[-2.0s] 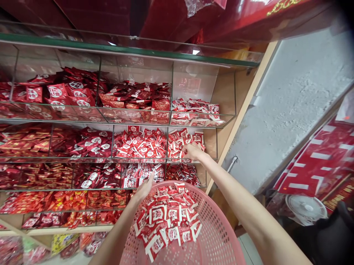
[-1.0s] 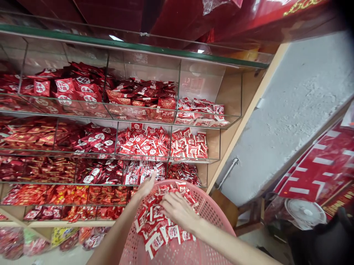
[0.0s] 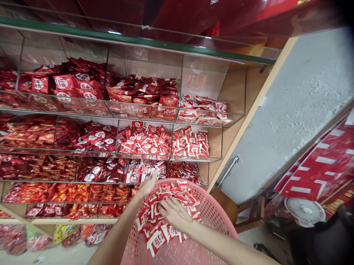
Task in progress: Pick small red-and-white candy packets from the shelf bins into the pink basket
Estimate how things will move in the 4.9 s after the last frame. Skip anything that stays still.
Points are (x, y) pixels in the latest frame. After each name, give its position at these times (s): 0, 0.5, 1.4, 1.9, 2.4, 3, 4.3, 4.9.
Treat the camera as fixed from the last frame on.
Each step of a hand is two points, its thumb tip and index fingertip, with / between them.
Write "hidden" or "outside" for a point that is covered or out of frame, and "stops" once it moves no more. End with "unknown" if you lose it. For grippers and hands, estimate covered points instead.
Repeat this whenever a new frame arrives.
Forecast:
right hand: (164, 212)/(161, 209) (169, 191)/(168, 184) (196, 150)/(195, 144) (195, 149)/(195, 147) (183, 169)/(181, 162) (169, 208)/(167, 205) (164, 209)/(161, 203) (167, 210)/(162, 204)

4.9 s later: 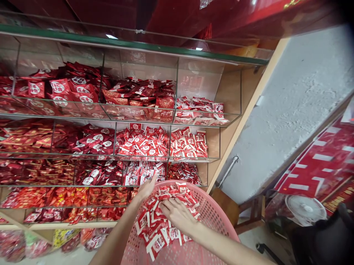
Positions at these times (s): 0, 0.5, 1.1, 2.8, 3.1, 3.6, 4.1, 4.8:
pink plastic basket: (181, 228) (181, 228) (180, 229) (181, 213) (182, 212) (181, 214) (182, 215) (181, 225)
right hand: (166, 212)/(161, 206) (164, 212)/(162, 204) (178, 199)/(173, 194) (169, 132)/(172, 131) (171, 136)/(170, 135) (179, 143)/(180, 148) (183, 142)/(186, 145) (195, 149)/(194, 153)

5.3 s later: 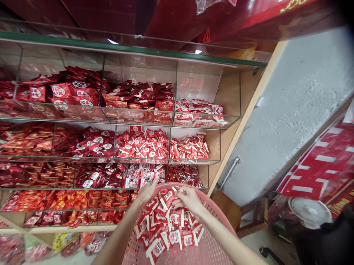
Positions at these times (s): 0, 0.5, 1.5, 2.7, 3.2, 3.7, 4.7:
red candy packet with white edges: hidden hidden hidden (185, 181) (164, 197) stops

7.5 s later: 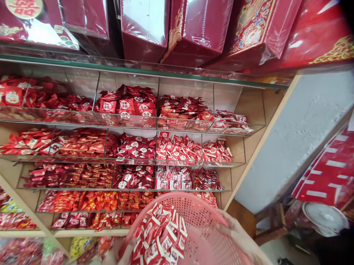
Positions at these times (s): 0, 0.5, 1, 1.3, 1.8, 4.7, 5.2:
pink plastic basket: (185, 233) (183, 230) (176, 228) (174, 227) (170, 222) (177, 232) hidden
right hand: (218, 223)/(212, 213) (199, 200)/(205, 205) (188, 194)/(194, 201) (187, 190)/(193, 197) (185, 189)/(191, 195) (181, 209)/(182, 208) unknown

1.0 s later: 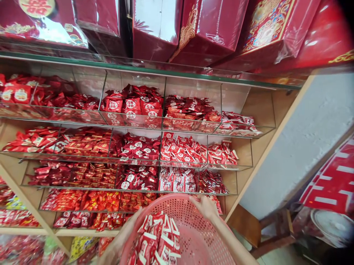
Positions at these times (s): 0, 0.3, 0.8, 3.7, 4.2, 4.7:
pink plastic basket: (180, 233) (179, 231) (174, 225) (181, 237) hidden hidden
left hand: (143, 213)/(150, 213) (146, 209)/(149, 205) (144, 205)/(146, 203) (162, 192)/(161, 201) unknown
right hand: (192, 197)/(198, 204) (191, 193)/(197, 200) (189, 192)/(195, 198) (185, 212)/(186, 212) unknown

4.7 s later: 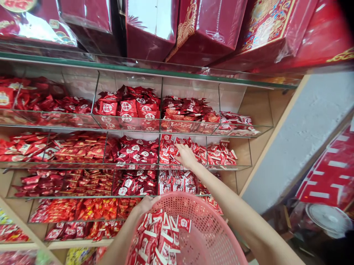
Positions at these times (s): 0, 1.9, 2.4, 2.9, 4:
right hand: (176, 156)/(174, 146) (187, 230)/(192, 230) (177, 170)/(178, 175) (161, 153)/(169, 150) (187, 224)/(184, 212)

